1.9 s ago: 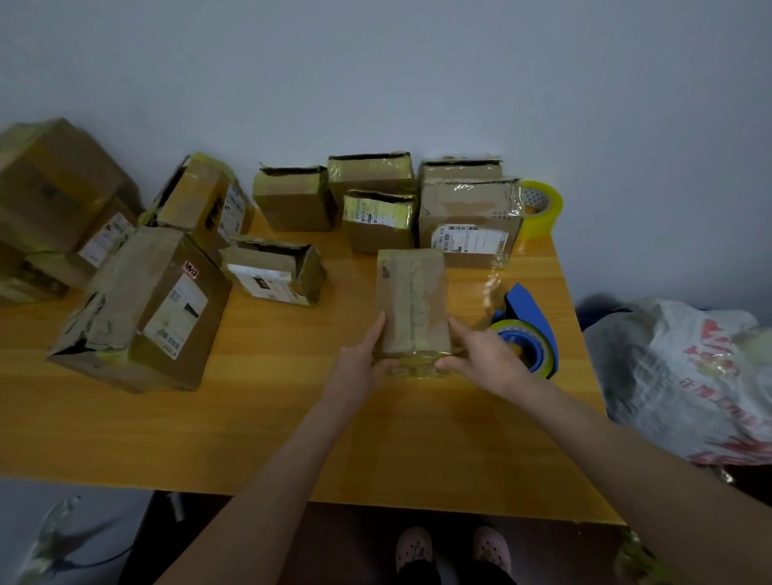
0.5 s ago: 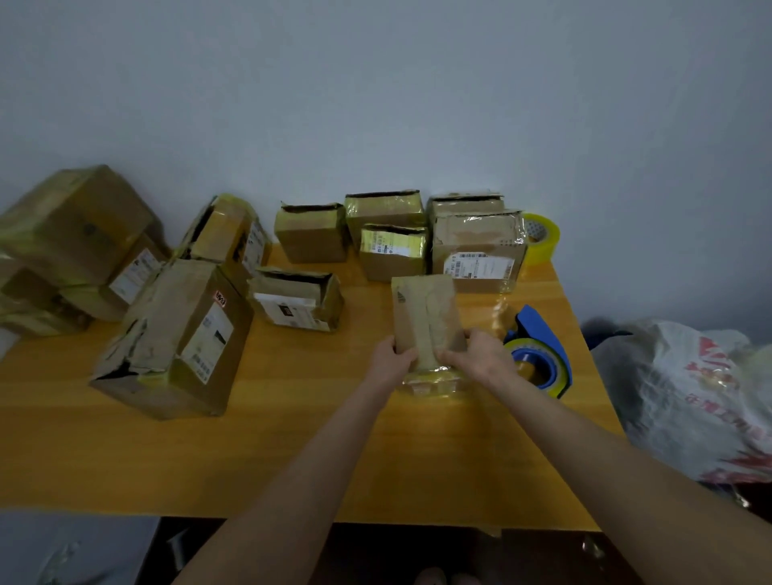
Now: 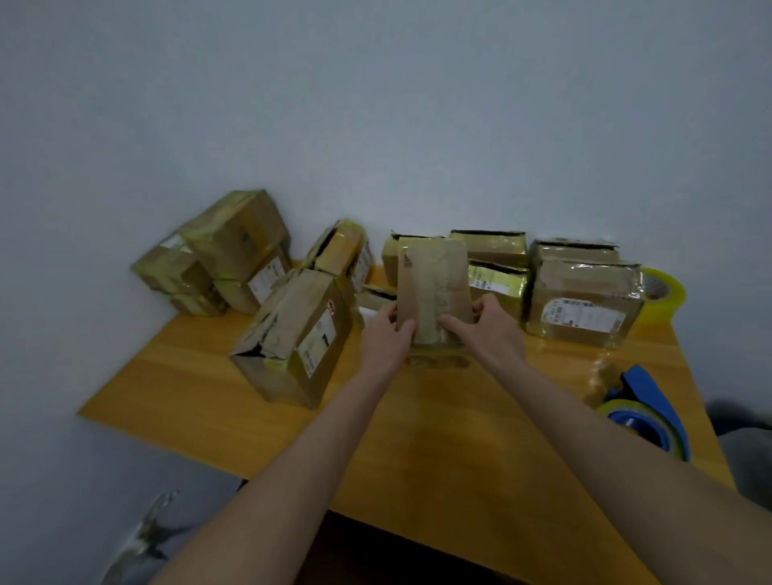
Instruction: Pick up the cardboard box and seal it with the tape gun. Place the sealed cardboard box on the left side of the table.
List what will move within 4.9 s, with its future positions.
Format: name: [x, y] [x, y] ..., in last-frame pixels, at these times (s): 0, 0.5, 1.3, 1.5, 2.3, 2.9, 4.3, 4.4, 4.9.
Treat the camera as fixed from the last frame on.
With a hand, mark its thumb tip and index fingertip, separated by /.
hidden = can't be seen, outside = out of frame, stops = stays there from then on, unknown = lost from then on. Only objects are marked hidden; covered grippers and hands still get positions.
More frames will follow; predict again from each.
small taped cardboard box: [433, 298] [284, 247] [185, 346] [178, 345] [153, 340] stops
large cardboard box with torn flaps: [293, 338] [293, 338] [293, 338] [293, 338] [284, 338] [362, 372] [484, 385] stops
left hand: [411, 317]/[401, 297] [228, 260]/[221, 252] [131, 334]/[124, 341] [119, 336]/[115, 333] [260, 281]/[256, 263] [319, 330]/[298, 328] [434, 342]/[420, 318] [434, 347]/[417, 324] [459, 372]/[454, 339]
right hand: [439, 314]/[470, 311] [253, 261]/[286, 259] [146, 346]/[173, 339] [138, 346]/[166, 338] [268, 273]/[279, 263] [380, 363]/[382, 329] [539, 337]/[554, 374] [537, 344]/[555, 374] [536, 356]/[552, 325]

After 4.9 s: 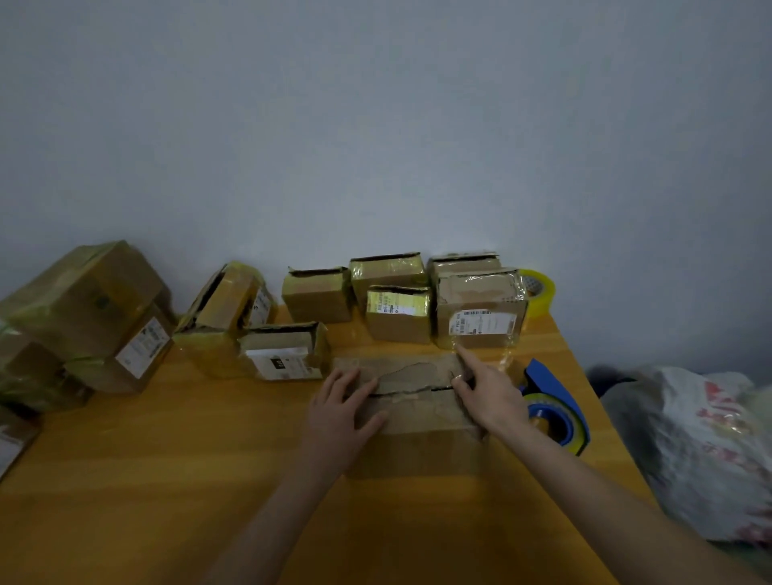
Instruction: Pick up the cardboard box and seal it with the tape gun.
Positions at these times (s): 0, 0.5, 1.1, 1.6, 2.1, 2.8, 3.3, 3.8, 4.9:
blue tape gun: [554, 410] [544, 416] [526, 377] [414, 354] [416, 358] [426, 365] [425, 369] [420, 363] [485, 367]
left hand: [383, 409]/[372, 374] [399, 412]/[388, 383] [386, 428]/[383, 376] [384, 425]/[375, 375] [349, 352]/[353, 367] [301, 386]/[299, 402] [316, 407]/[297, 386] [392, 431]/[362, 369] [413, 437]/[408, 378]
right hand: [452, 373]/[460, 340] [523, 374]/[541, 368] [542, 385]/[552, 383] [417, 365]/[410, 332] [419, 375]/[408, 335] [424, 376]/[404, 336] [414, 377]/[403, 339] [410, 372]/[402, 334] [476, 383]/[464, 348]

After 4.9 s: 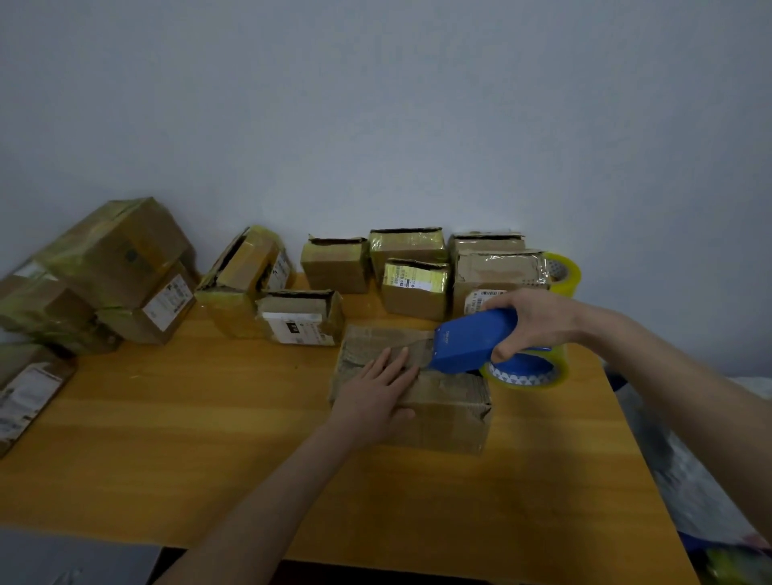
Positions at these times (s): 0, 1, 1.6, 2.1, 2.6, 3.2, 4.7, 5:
large cardboard box with torn flaps: [413, 388] [398, 385] [398, 385] [397, 387] [397, 386] [401, 387] [405, 377] [405, 375]
blue tape gun: [497, 347] [493, 358] [528, 385] [528, 385] [526, 386] [538, 401] [538, 411] [550, 413]
left hand: [418, 409]/[418, 352] [410, 406]/[413, 352] [446, 417]/[435, 355] [446, 417]/[454, 341] [444, 417]/[454, 365] [466, 425]/[460, 359] [466, 429]/[490, 354] [467, 427]/[487, 359]
right hand: [486, 361]/[477, 326] [492, 372]/[481, 335] [542, 406]/[514, 366] [543, 405]/[515, 368] [530, 403]/[517, 363] [549, 426]/[531, 382] [540, 429]/[522, 363] [556, 430]/[539, 363]

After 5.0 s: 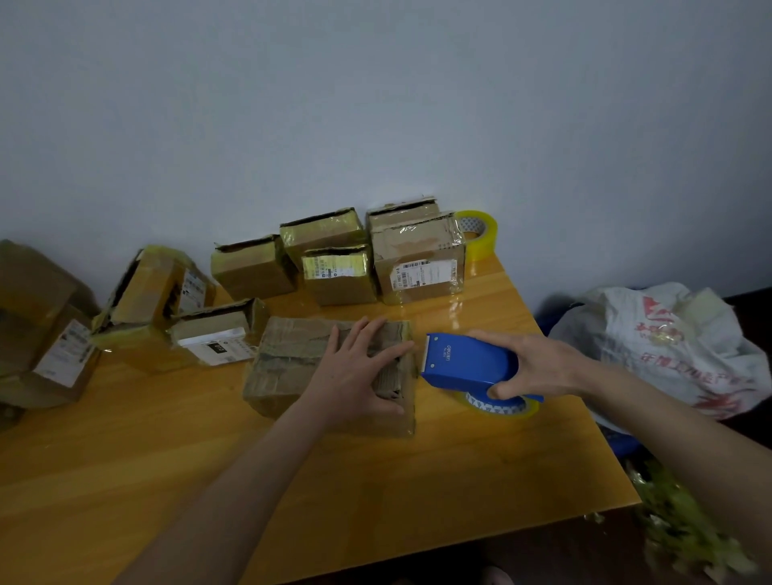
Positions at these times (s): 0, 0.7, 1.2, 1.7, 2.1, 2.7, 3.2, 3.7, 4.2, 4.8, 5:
blue tape gun: [481, 373] [506, 379] [466, 372] [466, 358] stops
left hand: [405, 409]/[411, 336] [402, 408]/[410, 338] [403, 409]/[407, 356] [414, 406]/[395, 340] [358, 364]/[346, 320] [295, 356]/[243, 334] [296, 369]/[254, 329] [315, 396]/[312, 348] [353, 418]/[340, 352] [335, 352]/[300, 312] [351, 386]/[335, 330]
right hand: [486, 390]/[462, 327] [515, 398]/[488, 339] [450, 380]/[433, 348] [458, 343]/[461, 349] [390, 338]/[406, 309] [356, 353]/[409, 313] [363, 360]/[399, 304] [353, 357]/[346, 320] [354, 367]/[350, 326] [343, 358]/[353, 331] [345, 355]/[357, 333]

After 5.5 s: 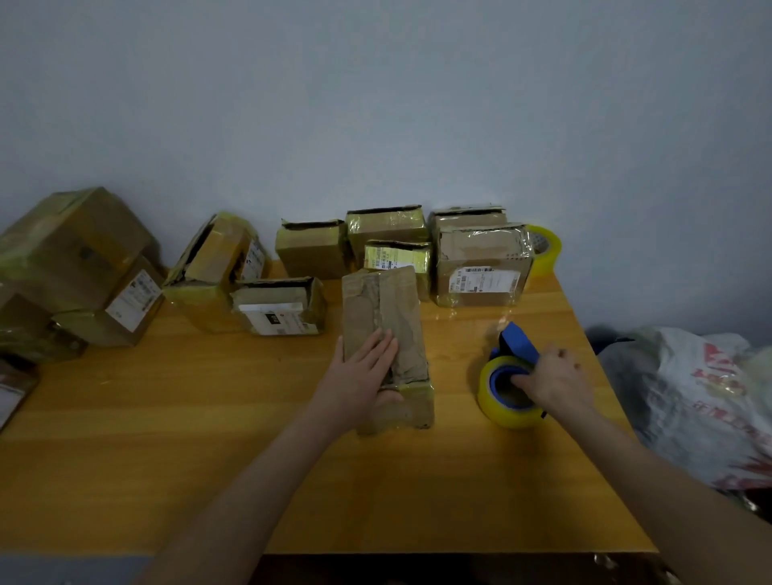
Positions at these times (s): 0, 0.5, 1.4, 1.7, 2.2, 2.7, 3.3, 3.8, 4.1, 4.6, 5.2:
blue tape gun: [511, 378] [509, 349] [435, 334] [436, 340] [459, 349] [502, 374] [493, 386] [481, 395] [485, 393] [529, 392] [494, 389]
left hand: [402, 391]/[395, 334] [394, 388]/[394, 338] [375, 321]/[381, 328] [362, 304]/[380, 329] [310, 341]/[312, 354] [315, 377]/[318, 395] [326, 385]/[330, 400] [320, 382]/[324, 358] [396, 413]/[410, 363] [396, 423]/[414, 369] [395, 421]/[416, 368]
right hand: [513, 377]/[547, 363] [521, 364]/[525, 361] [464, 358]/[434, 293] [463, 360]/[430, 304] [470, 372]/[445, 318] [517, 395]/[488, 351] [507, 408]/[478, 368] [487, 422]/[467, 375] [489, 417]/[469, 366] [535, 416]/[508, 367] [483, 408]/[471, 373]

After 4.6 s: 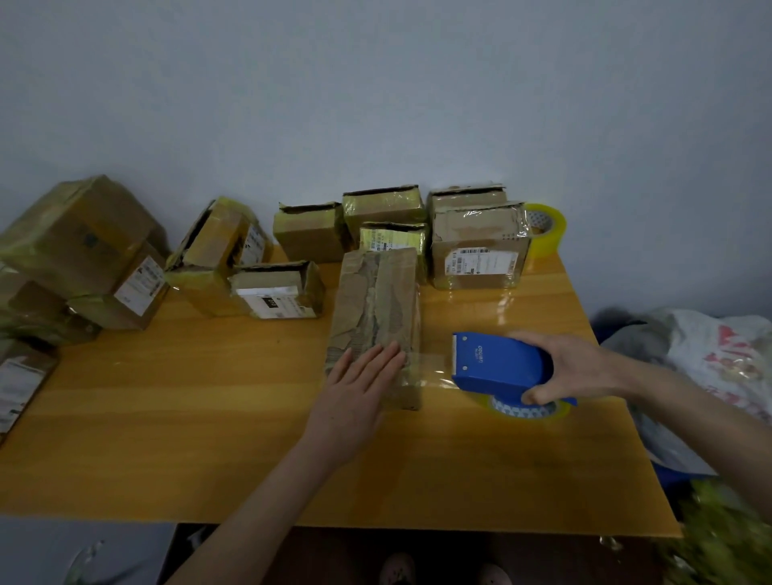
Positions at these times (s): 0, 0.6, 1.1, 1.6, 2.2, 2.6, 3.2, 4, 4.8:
blue tape gun: [511, 374] [476, 371] [498, 365] [496, 362] [497, 370] stops
left hand: [381, 403]/[399, 350] [380, 402]/[400, 350] [381, 399]/[398, 348] [377, 392]/[386, 339] [339, 356]/[332, 339] [324, 355]/[323, 346] [356, 383]/[329, 345] [370, 338]/[340, 328] [336, 335]/[337, 332]
right hand: [519, 399]/[494, 349] [467, 390]/[457, 355] [480, 372]/[494, 338] [499, 341]/[503, 366] [377, 364]/[413, 326] [391, 355]/[418, 326] [384, 382]/[419, 334] [370, 338]/[413, 322] [391, 336]/[412, 326]

